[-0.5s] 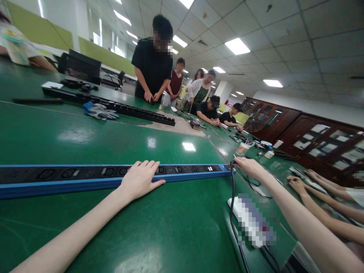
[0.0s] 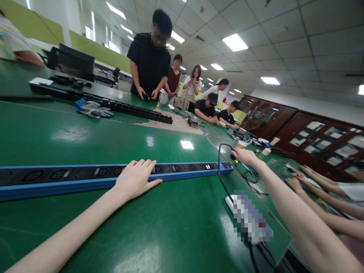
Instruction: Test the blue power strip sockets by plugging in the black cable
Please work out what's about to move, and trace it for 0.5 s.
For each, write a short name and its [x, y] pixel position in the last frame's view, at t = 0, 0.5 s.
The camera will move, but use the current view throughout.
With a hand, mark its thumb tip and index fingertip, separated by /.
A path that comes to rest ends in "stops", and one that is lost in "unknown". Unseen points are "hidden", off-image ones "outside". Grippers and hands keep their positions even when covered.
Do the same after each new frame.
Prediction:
right hand: [232, 151]/[237, 154] [225, 157]/[230, 160]

